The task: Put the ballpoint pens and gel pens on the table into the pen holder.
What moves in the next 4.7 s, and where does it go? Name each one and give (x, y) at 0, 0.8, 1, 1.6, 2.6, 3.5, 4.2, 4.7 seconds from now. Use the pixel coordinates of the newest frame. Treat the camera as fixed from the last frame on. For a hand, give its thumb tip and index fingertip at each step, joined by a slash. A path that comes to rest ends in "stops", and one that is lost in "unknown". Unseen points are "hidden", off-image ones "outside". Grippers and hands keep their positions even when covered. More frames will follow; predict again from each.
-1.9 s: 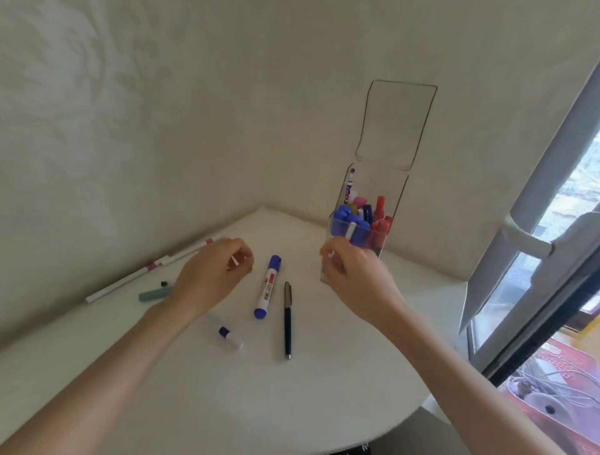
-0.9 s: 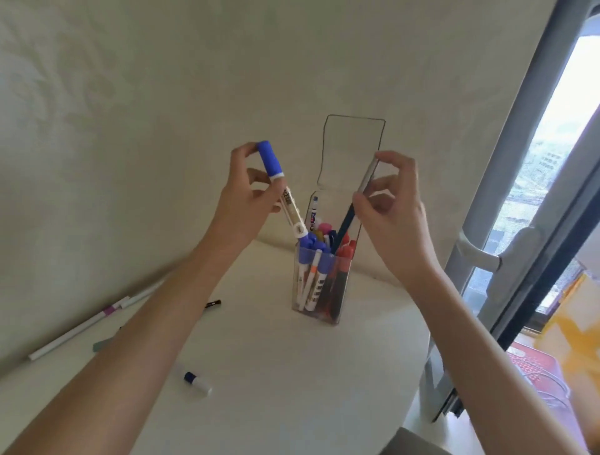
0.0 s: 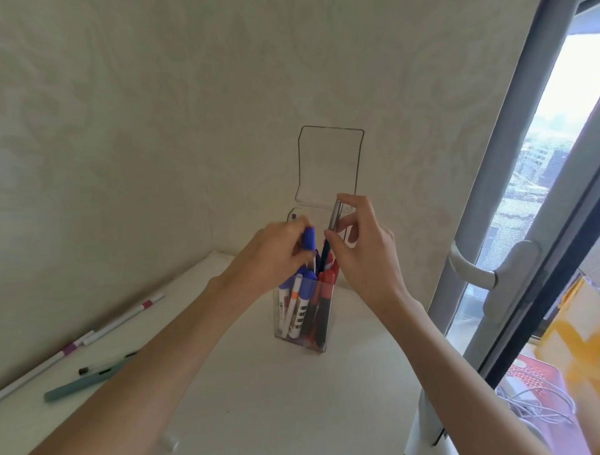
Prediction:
teal fountain pen: (92, 380) (92, 380) (92, 380) (106, 377) (226, 265) (238, 260) (284, 257) (347, 224)
white pen with navy band: (137, 427) (137, 427) (137, 427) (137, 427) (344, 228) hidden hidden hidden
left hand: (313, 248)/(313, 230) (263, 271)/(274, 260) (225, 280)/(238, 275) (98, 385)/(103, 375) (240, 255)/(236, 243) (250, 252)/(245, 241) (297, 254)/(295, 238) (298, 235)/(313, 233)
right hand: (328, 231)/(334, 198) (328, 266)/(307, 260) (326, 269)/(302, 248) (116, 429)/(156, 390) (361, 210)/(356, 208) (273, 235)/(292, 253) (292, 222)/(294, 198) (346, 196)/(360, 187)

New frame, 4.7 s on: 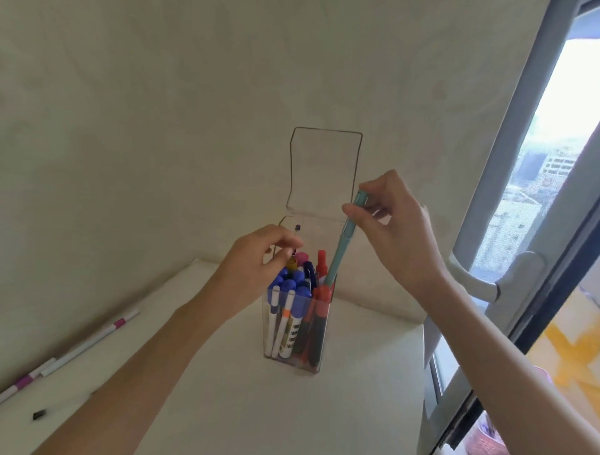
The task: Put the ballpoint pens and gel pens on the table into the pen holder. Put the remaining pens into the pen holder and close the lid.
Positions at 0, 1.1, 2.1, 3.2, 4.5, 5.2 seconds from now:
teal fountain pen: (346, 238) (330, 275) (361, 190) (372, 255) (329, 279) (329, 279)
clear gel pen with black cap: (82, 397) (82, 397) (82, 397) (82, 397) (82, 397) (141, 397)
white pen with pink band: (91, 341) (91, 341) (91, 341) (91, 341) (91, 341) (104, 349)
white pen with purple band: (15, 387) (15, 387) (15, 387) (15, 387) hidden (14, 406)
left hand: (291, 247)/(307, 246) (315, 243)/(327, 235) (314, 240)/(325, 237) (311, 258)/(322, 267) (43, 368)/(56, 352) (89, 361)/(79, 357)
right hand: (344, 205)/(360, 196) (334, 232)/(329, 241) (390, 128)/(398, 135) (375, 204)/(372, 204) (183, 353)/(175, 332) (199, 373)/(196, 370)

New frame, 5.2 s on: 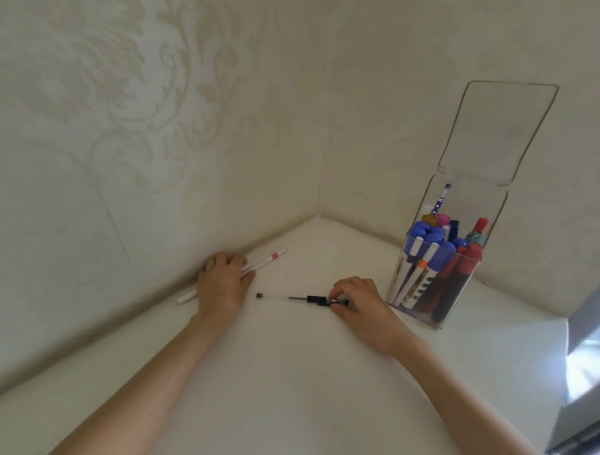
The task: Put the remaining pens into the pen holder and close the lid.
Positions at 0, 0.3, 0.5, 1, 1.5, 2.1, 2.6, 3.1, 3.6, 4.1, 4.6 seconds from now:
clear gel pen with black cap: (302, 298) (311, 300) (328, 294) (512, 216) (500, 204) (476, 225) hidden hidden hidden hidden hidden
white pen with pink band: (257, 265) (256, 272) (256, 277) (351, 200) (386, 195) (383, 201) (438, 215) (509, 190) (474, 213) hidden hidden
white pen with purple band: (197, 292) (219, 290) (238, 289) (305, 286) (352, 266) (350, 273) (383, 289) (443, 201) (473, 198) (476, 214) hidden
left hand: (250, 271)/(242, 267) (256, 271)/(243, 268) (251, 279)/(245, 277) (350, 207)/(345, 218) (380, 204)/(386, 213) (370, 213)/(381, 221) (418, 229)/(427, 243) (396, 163)/(412, 145) (443, 167)/(452, 159) (465, 189)/(453, 178) (463, 222)/(453, 211)
right hand: (331, 300)/(327, 297) (338, 301)/(336, 298) (351, 286)/(349, 284) (491, 198)/(522, 164) (484, 187)/(492, 169) (451, 203)/(448, 200) (449, 196)/(445, 196) (527, 167)/(563, 142) (487, 204)/(475, 207) (530, 208)/(509, 194) (520, 213)/(511, 197)

